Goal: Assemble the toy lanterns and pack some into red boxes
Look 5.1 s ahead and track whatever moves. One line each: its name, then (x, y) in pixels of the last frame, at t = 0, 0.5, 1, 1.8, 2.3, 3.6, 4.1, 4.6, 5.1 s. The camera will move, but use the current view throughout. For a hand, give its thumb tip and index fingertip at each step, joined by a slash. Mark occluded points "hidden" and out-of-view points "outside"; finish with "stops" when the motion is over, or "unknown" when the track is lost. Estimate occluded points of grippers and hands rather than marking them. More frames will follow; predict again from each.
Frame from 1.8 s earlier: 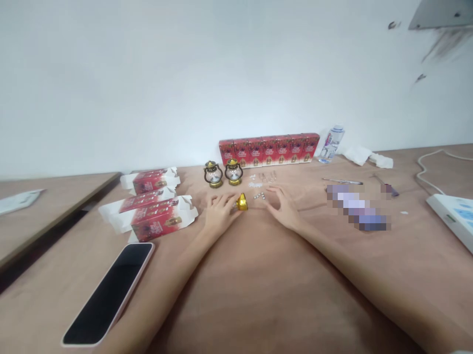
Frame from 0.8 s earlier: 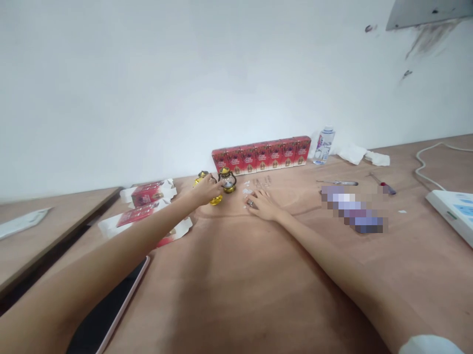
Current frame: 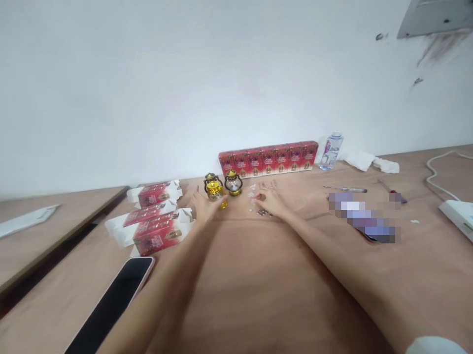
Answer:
gold toy lantern: (215, 192) (207, 195) (198, 201) stops
red lantern box: (226, 163) (226, 163) (226, 163) (228, 164) (219, 136) (230, 222) (218, 211) (75, 155) (187, 182)
gold toy lantern: hidden hidden hidden hidden hidden hidden (250, 215) (233, 197) (237, 198)
left hand: (225, 196)/(200, 185) (226, 196)/(214, 191) (204, 187)/(207, 183) (196, 186)/(208, 184) (207, 199)/(197, 194) (215, 218)/(215, 215) (206, 212)/(196, 205) (139, 191)/(54, 150) (193, 203)/(182, 169)
right hand: (253, 201)/(254, 200) (258, 199)/(257, 200) (249, 199)/(246, 199) (224, 161)/(218, 145) (220, 143)/(227, 126) (256, 227)/(252, 232) (260, 213)/(260, 217) (237, 177)/(236, 182) (233, 179)/(230, 180)

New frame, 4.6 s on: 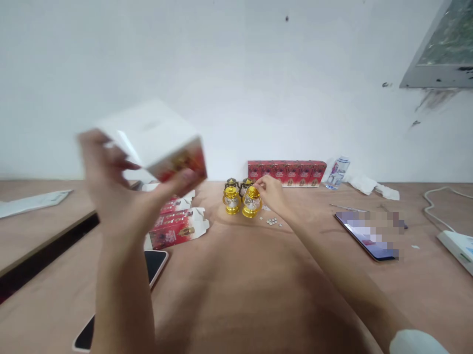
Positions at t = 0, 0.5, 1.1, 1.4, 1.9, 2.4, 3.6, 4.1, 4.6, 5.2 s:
red lantern box: (159, 148) (222, 181) (234, 187) (234, 185) (239, 201) (237, 207) (165, 226) (156, 220) (163, 236) (154, 242)
left hand: (205, 182)/(154, 142) (227, 200)/(224, 170) (232, 192)/(237, 173) (227, 191)/(234, 170) (243, 211)/(248, 186) (233, 221)/(241, 194) (177, 229)/(194, 209) (170, 222)/(175, 210) (163, 225)/(162, 211) (245, 237)/(235, 218)
right hand: (256, 184)/(255, 188) (252, 185)/(248, 186) (241, 194)/(253, 185) (253, 189)/(256, 181) (259, 197)/(252, 194) (268, 201)/(250, 197) unknown

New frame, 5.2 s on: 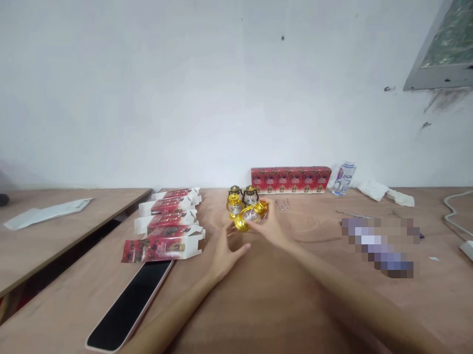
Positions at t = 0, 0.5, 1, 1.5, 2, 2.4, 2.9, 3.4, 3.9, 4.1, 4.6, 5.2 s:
gold toy lantern: (251, 215) (245, 229) (239, 233) (249, 236) (249, 237) (251, 235) (244, 230) (233, 236) (249, 247) (249, 245) (247, 242) (246, 240)
thin wire lantern handle: hidden (268, 227) (262, 231) (270, 230) (270, 232) (272, 228) (293, 198) hidden hidden hidden hidden hidden
small white battery cover: hidden hidden hidden hidden hidden hidden hidden (235, 235) (253, 247) (253, 244) (251, 242) (249, 240)
left hand: (247, 244)/(237, 225) (244, 235)/(237, 232) (235, 231)/(232, 229) (242, 234)/(243, 233) (242, 237)/(240, 234) (245, 237)/(244, 234) (239, 232)/(235, 230) (242, 241)/(228, 231) (252, 249)/(252, 238) (250, 246)/(248, 237) (247, 246)/(246, 234) (246, 246)/(245, 233)
right hand: (249, 223)/(257, 200) (269, 224)/(266, 227) (269, 228)/(267, 233) (271, 223)/(273, 228) (269, 226)/(272, 229) (271, 224)/(273, 227) (291, 193)/(289, 198) (281, 207)/(278, 207) (258, 245)/(255, 246) (263, 239)/(260, 240) (277, 212)/(276, 215) (265, 202)/(263, 206)

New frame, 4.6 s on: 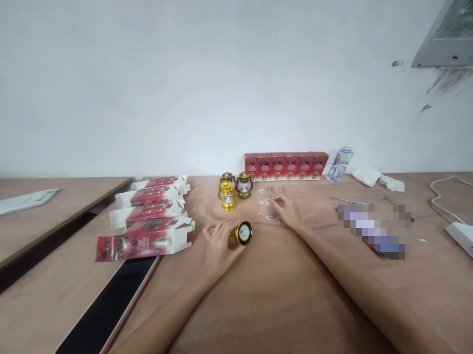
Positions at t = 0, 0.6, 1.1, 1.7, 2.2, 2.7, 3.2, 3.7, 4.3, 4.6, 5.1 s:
small white battery cover: (245, 233) (243, 231) (246, 235) (248, 239) (248, 237) (259, 223) (296, 200) (276, 227) hidden hidden hidden
right hand: (272, 200)/(271, 203) (258, 190)/(257, 194) (252, 238)/(247, 238) (253, 247)/(244, 244) (254, 246)/(246, 244) (266, 230)/(261, 229) (300, 197)/(297, 202) (283, 224)/(280, 236) (269, 200)/(267, 201) (257, 211)/(257, 213) (252, 236)/(246, 235)

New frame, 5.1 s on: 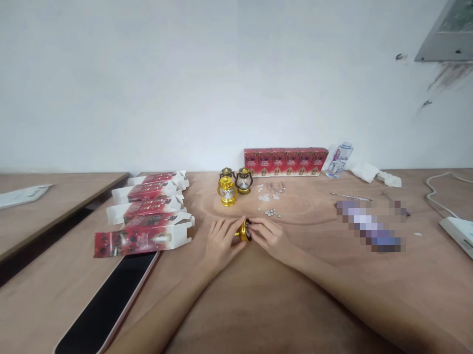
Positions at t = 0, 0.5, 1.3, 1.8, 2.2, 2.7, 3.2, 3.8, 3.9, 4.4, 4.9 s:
gold toy lantern: (242, 231) (244, 229) (244, 230) (245, 230) (257, 218) (273, 208) (254, 182) (248, 187) stops
left hand: (242, 235)/(245, 218) (242, 234)/(246, 218) (242, 234)/(246, 218) (242, 233)/(245, 218) (256, 225)/(257, 207) (268, 213)/(269, 207) (266, 189)/(268, 191) (258, 193)/(262, 196) (258, 192)/(264, 195) (249, 210)/(252, 209) (249, 212)/(252, 207)
right hand: (253, 231)/(247, 230) (254, 229)/(249, 233) (252, 229)/(249, 231) (253, 229)/(249, 227) (265, 217)/(261, 219) (276, 214)/(274, 216) (276, 213)/(275, 210) (266, 216)/(271, 209) (264, 215)/(268, 208) (264, 199)/(260, 198) (252, 164)/(248, 147)

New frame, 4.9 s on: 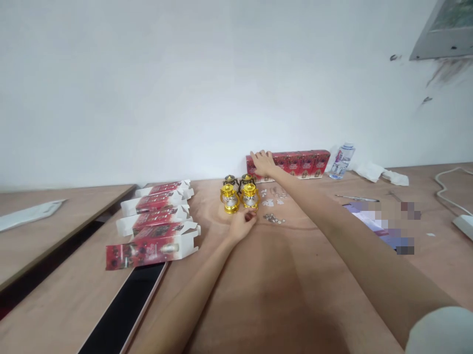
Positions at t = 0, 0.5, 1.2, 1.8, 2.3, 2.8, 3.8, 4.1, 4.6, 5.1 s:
red lantern box: (253, 165) (261, 150) (255, 224) (257, 229) (259, 230) (256, 228) (235, 211) (247, 222) (251, 228) (255, 220)
white toy lantern: hidden hidden hidden hidden hidden hidden (315, 219) (330, 219) stops
left hand: (254, 217)/(256, 212) (256, 216)/(256, 212) (240, 218)/(245, 217) (247, 224)/(244, 218) (244, 222)/(244, 217) (244, 223)/(241, 217) (258, 226)/(221, 180) (258, 224)/(255, 192) (259, 237)/(253, 204) (264, 240)/(264, 199)
right hand: (254, 169)/(250, 153) (264, 155)/(273, 137) (291, 215)/(279, 210) (284, 222)/(279, 212) (298, 220)/(286, 215) (279, 228)/(278, 228) (319, 199)/(320, 201) (288, 230)/(283, 225) (271, 250)/(289, 238) (295, 230)/(282, 205)

